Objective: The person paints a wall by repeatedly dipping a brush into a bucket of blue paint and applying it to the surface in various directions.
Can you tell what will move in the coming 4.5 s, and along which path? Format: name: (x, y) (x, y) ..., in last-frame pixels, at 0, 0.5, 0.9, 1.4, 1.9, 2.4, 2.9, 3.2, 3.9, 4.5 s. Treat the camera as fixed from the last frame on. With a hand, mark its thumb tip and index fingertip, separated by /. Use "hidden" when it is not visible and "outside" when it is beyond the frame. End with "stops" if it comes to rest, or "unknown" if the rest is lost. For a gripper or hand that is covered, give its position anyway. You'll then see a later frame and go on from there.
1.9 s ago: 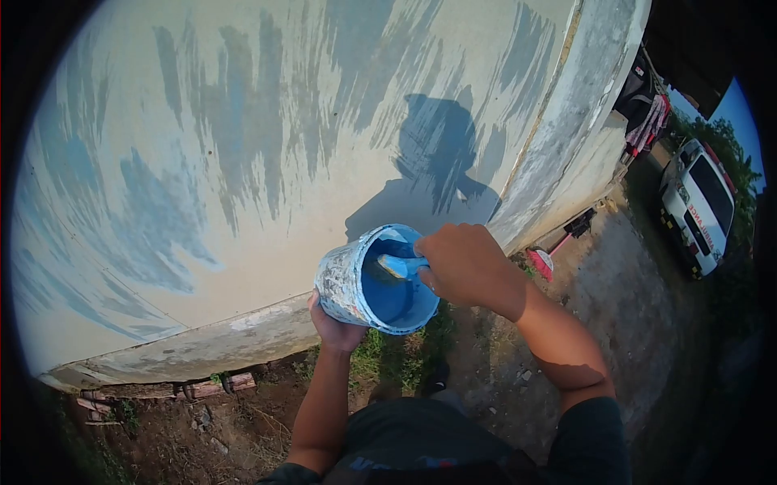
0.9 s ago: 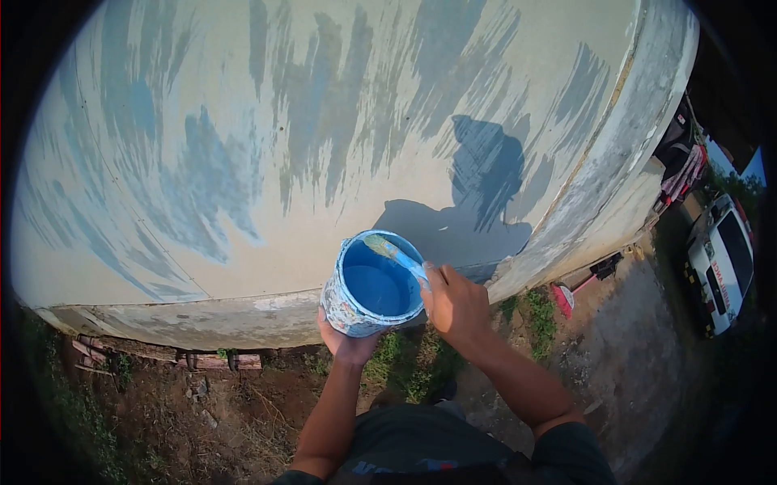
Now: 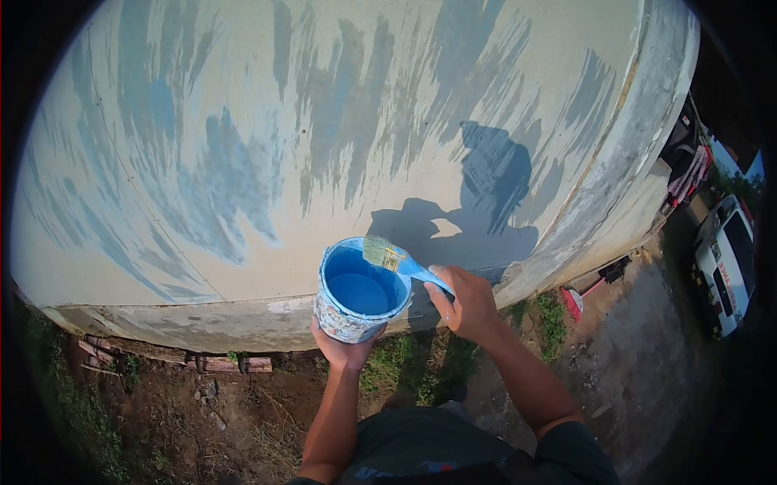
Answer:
paint-splattered bucket of blue paint: (362, 289) (386, 272) (375, 274) (346, 294) (354, 302) (352, 297) (360, 298) (369, 305) (362, 298) (352, 289)
blue-handled paintbrush: (403, 263) (436, 227) (446, 189) (469, 180) (452, 252) (474, 223) (486, 208) (465, 273) (455, 251) (440, 199)
left hand: (313, 313)/(342, 289) (340, 288)/(370, 268) (324, 297)/(352, 272) (303, 317)/(332, 293) (307, 320)/(335, 296) (307, 315)/(337, 292) (321, 312)/(349, 290) (330, 321)/(356, 299) (332, 313)/(356, 294) (308, 296)/(337, 281)
right hand: (429, 287)/(431, 269) (450, 255)/(451, 243) (446, 218)/(451, 196) (471, 209)/(479, 185) (454, 265)/(457, 252) (472, 243)/(478, 232) (487, 228)/(492, 213) (468, 285)/(471, 274) (455, 269)/(459, 256) (442, 222)/(448, 204)

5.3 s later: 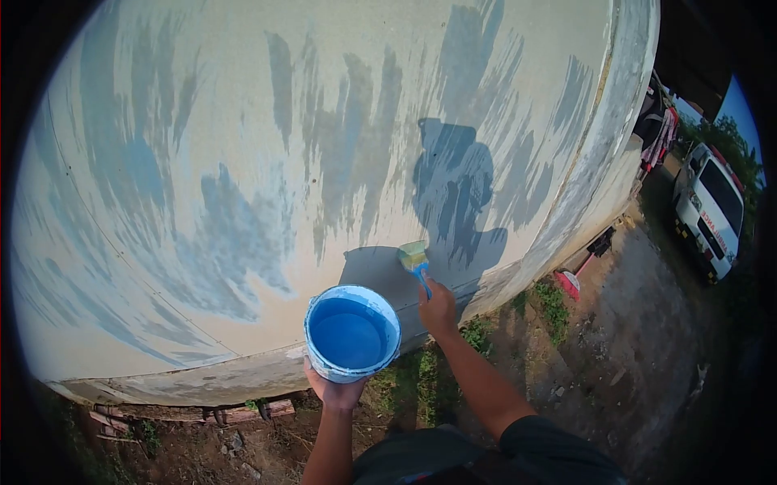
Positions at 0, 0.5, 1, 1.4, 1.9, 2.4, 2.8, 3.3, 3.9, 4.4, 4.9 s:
paint-splattered bucket of blue paint: (352, 333) (365, 332) (376, 336) (376, 334) (375, 332) (376, 330) (372, 337) (353, 348) (317, 376) (311, 374) (311, 373)
blue-handled paintbrush: (419, 267) (436, 264) (412, 339) (410, 341) (420, 331) (418, 341) (405, 337) (394, 315) (389, 284) (418, 224) (415, 265)
right hand: (419, 285)/(423, 267) (460, 279)/(459, 262) (440, 345)/(433, 328) (436, 346)/(431, 333) (451, 346)/(447, 326) (449, 351)/(447, 331) (436, 357)/(433, 338) (417, 335)/(408, 327) (391, 306)/(393, 287) (419, 253)/(425, 234) (420, 281)/(425, 268)

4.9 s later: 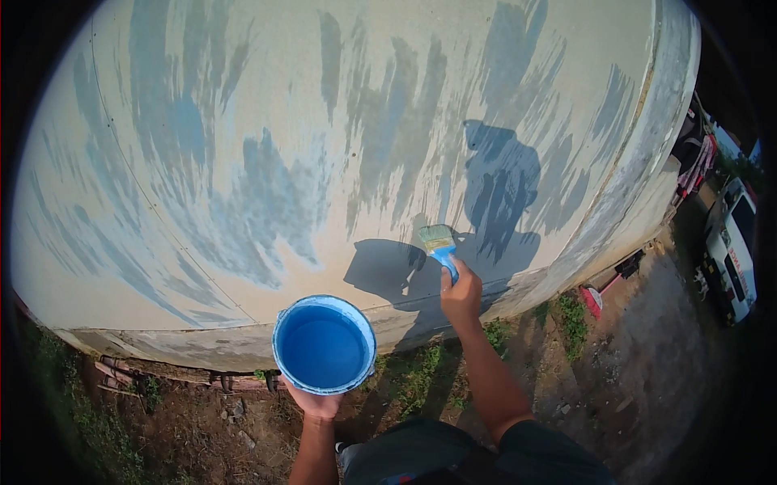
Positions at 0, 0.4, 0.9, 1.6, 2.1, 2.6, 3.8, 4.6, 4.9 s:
paint-splattered bucket of blue paint: (324, 344) (325, 345) (301, 350) (275, 336) (261, 333) (247, 345) (253, 346) (241, 355) (245, 355)
blue-handled paintbrush: (443, 252) (427, 265) (397, 230) (360, 244) (357, 292) (349, 311) (307, 214) (226, 359) (230, 363)
left hand: (285, 362)/(314, 341) (287, 361)/(313, 338) (268, 352)/(297, 331) (234, 347)/(265, 328) (219, 339)/(250, 324) (212, 346)/(233, 335) (213, 350)/(242, 336) (194, 354)/(217, 335) (197, 355)/(220, 337)
right hand: (446, 269)/(452, 256) (427, 286)/(434, 271) (397, 259)/(406, 240) (360, 272)/(371, 255) (357, 301)/(368, 295) (348, 320)/(359, 312) (314, 242)/(326, 221) (242, 372)/(236, 352) (247, 374)/(241, 355)

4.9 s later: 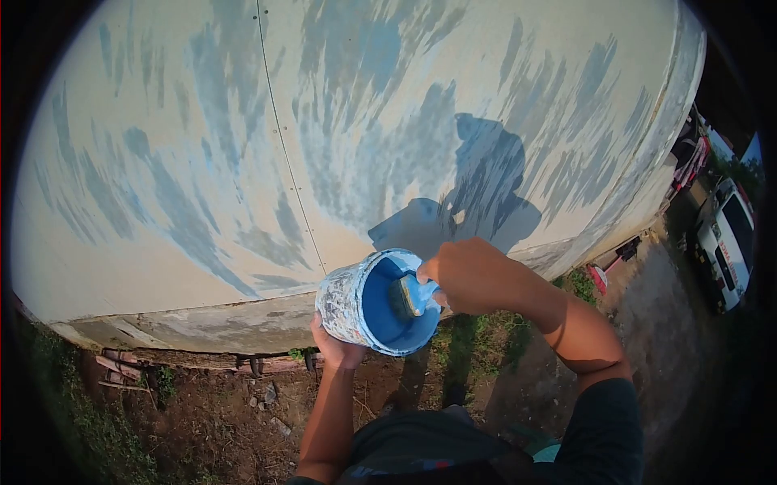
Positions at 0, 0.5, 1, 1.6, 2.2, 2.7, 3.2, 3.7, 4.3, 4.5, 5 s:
paint-splattered bucket of blue paint: (379, 302) (363, 299) (342, 301) (355, 319) (394, 312) (408, 314) (362, 322) (287, 348) (290, 353) stops
blue-handled paintbrush: (416, 293) (397, 304) (361, 298) (390, 315) (439, 294) (445, 280) (420, 268) (357, 262) (390, 289) (354, 289) (362, 295)
left hand: (313, 311)/(340, 288) (308, 316)/(336, 291) (291, 322)/(320, 295) (306, 333)/(332, 310) (347, 317)/(374, 301) (360, 316)/(387, 300) (319, 324)/(346, 311) (252, 350)/(275, 335) (252, 352)/(274, 339) (259, 353)/(280, 342) (260, 358)/(281, 346)
right hand: (446, 298)/(432, 282) (429, 308)/(415, 292) (406, 314)/(395, 295) (422, 329)/(417, 307) (466, 316)/(459, 296) (468, 302)/(460, 288) (424, 283)/(418, 283) (359, 277)/(364, 280) (386, 298)/(386, 306) (359, 300)/(361, 306) (365, 304)/(368, 308)

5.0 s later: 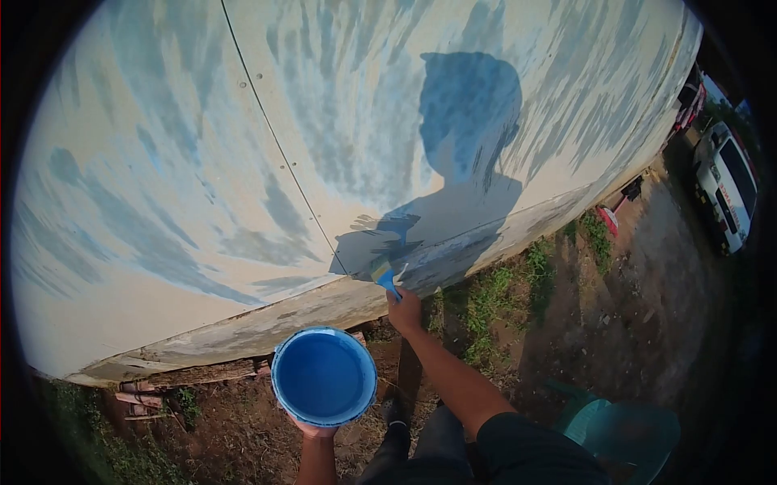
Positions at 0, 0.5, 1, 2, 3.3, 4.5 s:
paint-splattered bucket of blue paint: (323, 376) (324, 373) (298, 367) (282, 369) (287, 391) (304, 400)
blue-handled paintbrush: (386, 279) (441, 253) (361, 242) (351, 245) (300, 256) (202, 179)
left hand: (285, 386)/(306, 365) (278, 378)/(300, 356) (270, 387)/(291, 362) (254, 390)/(279, 362) (256, 418)/(267, 386) (287, 446)/(287, 400)
right hand: (392, 289)/(395, 292) (440, 265)/(439, 273) (365, 268)/(368, 264) (356, 266)/(360, 267) (320, 265)/(319, 255) (256, 202)/(237, 193)

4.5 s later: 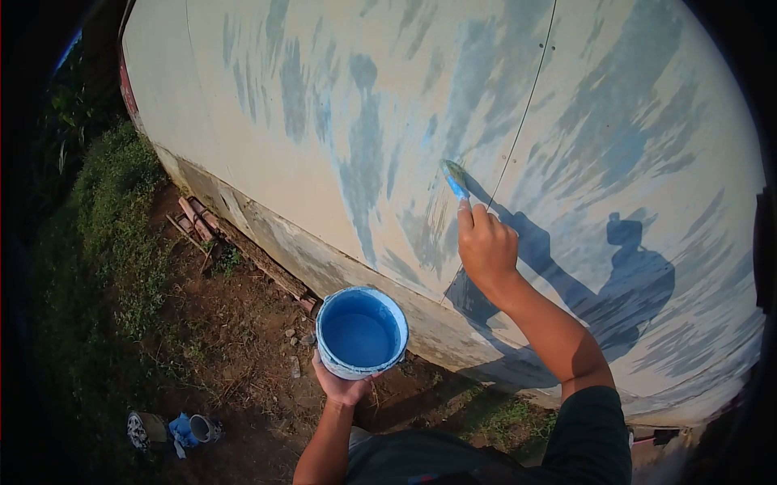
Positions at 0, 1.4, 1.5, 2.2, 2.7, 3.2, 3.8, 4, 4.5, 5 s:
paint-splattered bucket of blue paint: (361, 333) (319, 293) (314, 292) (295, 292) (273, 285) (270, 271) (282, 253) (281, 246) (264, 254) (250, 272)
blue-handled paintbrush: (456, 184) (318, 269) (313, 273) (283, 272) (254, 261) (236, 246) (269, 221) (278, 197) (304, 182) (310, 232)
left hand: (316, 344)/(351, 324) (263, 298)/(293, 277) (259, 298)/(290, 276) (244, 300)/(274, 279) (232, 296)/(261, 278) (235, 286)/(263, 269) (246, 269)/(275, 251) (247, 264)/(275, 245) (229, 262)/(253, 248) (217, 280)/(238, 268)
right hand: (470, 221)/(467, 208) (324, 248)/(335, 248) (318, 256)/(327, 251) (285, 253)/(297, 254) (259, 273)/(254, 258) (244, 261)/(241, 245) (274, 222)/(274, 212) (286, 189)/(291, 185) (305, 188)/(306, 181) (314, 238)/(311, 231)

